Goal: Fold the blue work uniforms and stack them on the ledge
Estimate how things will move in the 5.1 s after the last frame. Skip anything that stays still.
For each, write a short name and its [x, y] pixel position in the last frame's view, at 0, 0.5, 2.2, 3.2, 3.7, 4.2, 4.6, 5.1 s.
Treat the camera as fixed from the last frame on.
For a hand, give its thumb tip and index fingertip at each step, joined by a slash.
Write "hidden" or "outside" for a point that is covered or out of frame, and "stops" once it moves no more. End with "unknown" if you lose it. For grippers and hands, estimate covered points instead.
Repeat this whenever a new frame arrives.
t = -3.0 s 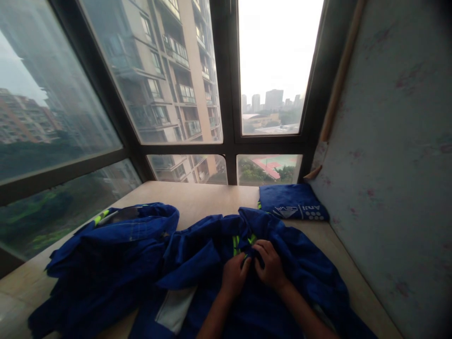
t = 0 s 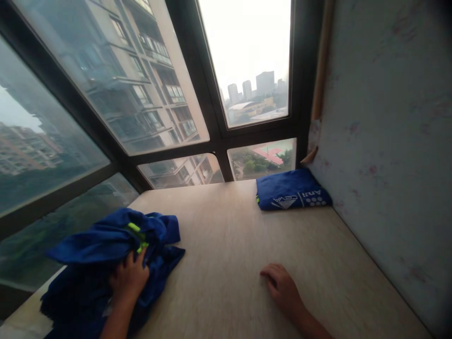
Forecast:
blue work jacket with reflective stripes: [117, 259] [123, 250] stops
blue work jacket with reflective stripes and white logo: [292, 190] [292, 190] [262, 263] [232, 250] [238, 255] [246, 245] [254, 239] [261, 218]
left hand: [147, 254]/[144, 243] [179, 253]/[180, 244] unknown
right hand: [270, 280]/[260, 278] [297, 242]/[289, 233] [263, 218]/[256, 211] [237, 275]/[234, 242] unknown

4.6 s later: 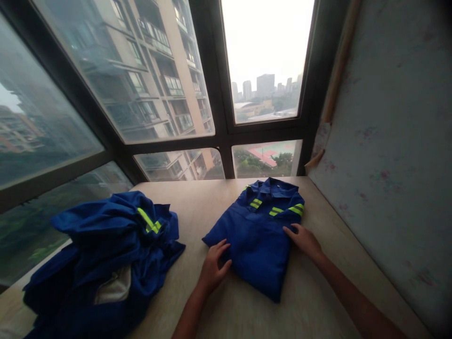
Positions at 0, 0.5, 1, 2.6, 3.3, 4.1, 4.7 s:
blue work jacket with reflective stripes and white logo: [258, 235] [270, 215] [246, 252] [257, 247] [253, 250] [259, 251] [253, 244]
left hand: [230, 259]/[231, 243] [230, 228]/[236, 222] [186, 275]/[185, 271] unknown
right hand: [283, 226]/[286, 224] [244, 243]/[237, 238] [233, 285]/[228, 284] [319, 284]/[318, 295] [296, 221]/[288, 222] [306, 209]/[302, 207] [307, 209]/[299, 207]

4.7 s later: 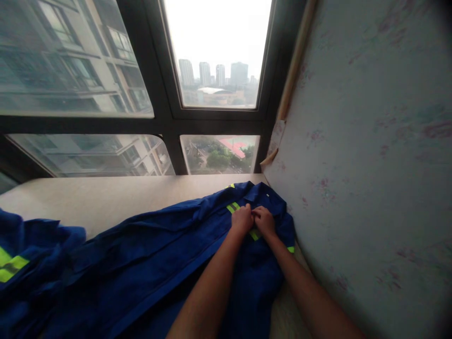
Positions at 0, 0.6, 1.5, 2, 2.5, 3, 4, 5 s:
blue work jacket with reflective stripes and white logo: [194, 264] [196, 269] [208, 277] [209, 279] [208, 280] [208, 281] [206, 284] [211, 286]
left hand: [252, 214]/[250, 211] [235, 223]/[239, 220] outside outside outside outside outside outside
right hand: [257, 214]/[250, 212] [253, 212]/[251, 212] [254, 215]/[253, 212] [254, 215]/[254, 212] [255, 216]/[254, 212] [255, 216]/[254, 212] [146, 298]/[146, 291] outside

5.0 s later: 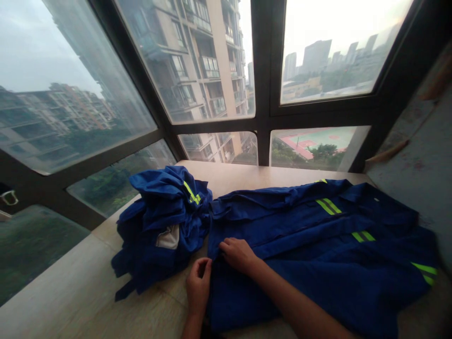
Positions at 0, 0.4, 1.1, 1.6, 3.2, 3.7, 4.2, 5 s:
blue work jacket with reflective stripes and white logo: [307, 252] [306, 253] [302, 253] [300, 250] [306, 254] [295, 245] [318, 240] [263, 238]
left hand: [211, 261]/[210, 262] [212, 259]/[211, 262] [210, 257]/[208, 258] [221, 262]/[218, 254] [287, 233]/[292, 222] unknown
right hand: [223, 254]/[224, 251] [228, 254]/[227, 257] [231, 256]/[230, 255] [241, 236]/[235, 221] [425, 323]/[433, 291] [407, 295]/[388, 271] [375, 206]/[369, 196] [344, 258]/[337, 239]

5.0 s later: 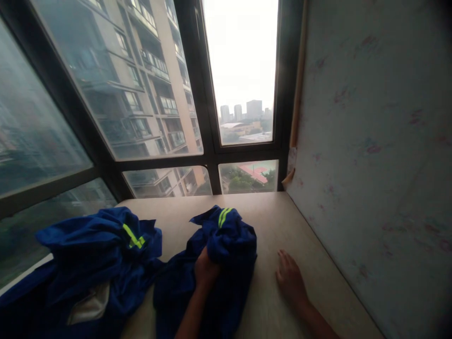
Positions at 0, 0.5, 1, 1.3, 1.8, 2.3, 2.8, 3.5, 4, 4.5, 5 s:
blue work jacket with reflective stripes and white logo: [212, 268] [156, 261] [104, 255] [90, 264] [90, 279] stops
right hand: [279, 266]/[274, 250] [279, 270]/[271, 258] [279, 270]/[271, 259] [278, 270]/[272, 260] [279, 271]/[273, 261] [279, 271]/[273, 261] [271, 258]/[269, 258] [259, 265]/[265, 276] stops

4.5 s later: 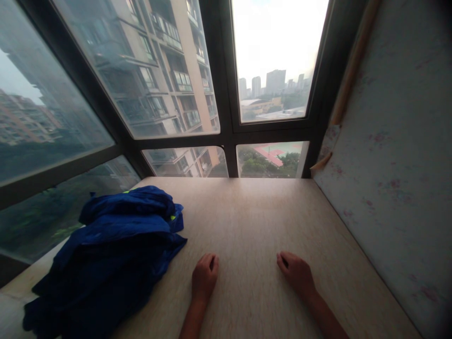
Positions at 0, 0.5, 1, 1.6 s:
blue work jacket with reflective stripes and white logo: [112, 256] [112, 256] [112, 256] [113, 247]
left hand: [216, 257]/[218, 263] [216, 257]/[218, 264] [217, 259]/[219, 264] [140, 246]/[146, 226]

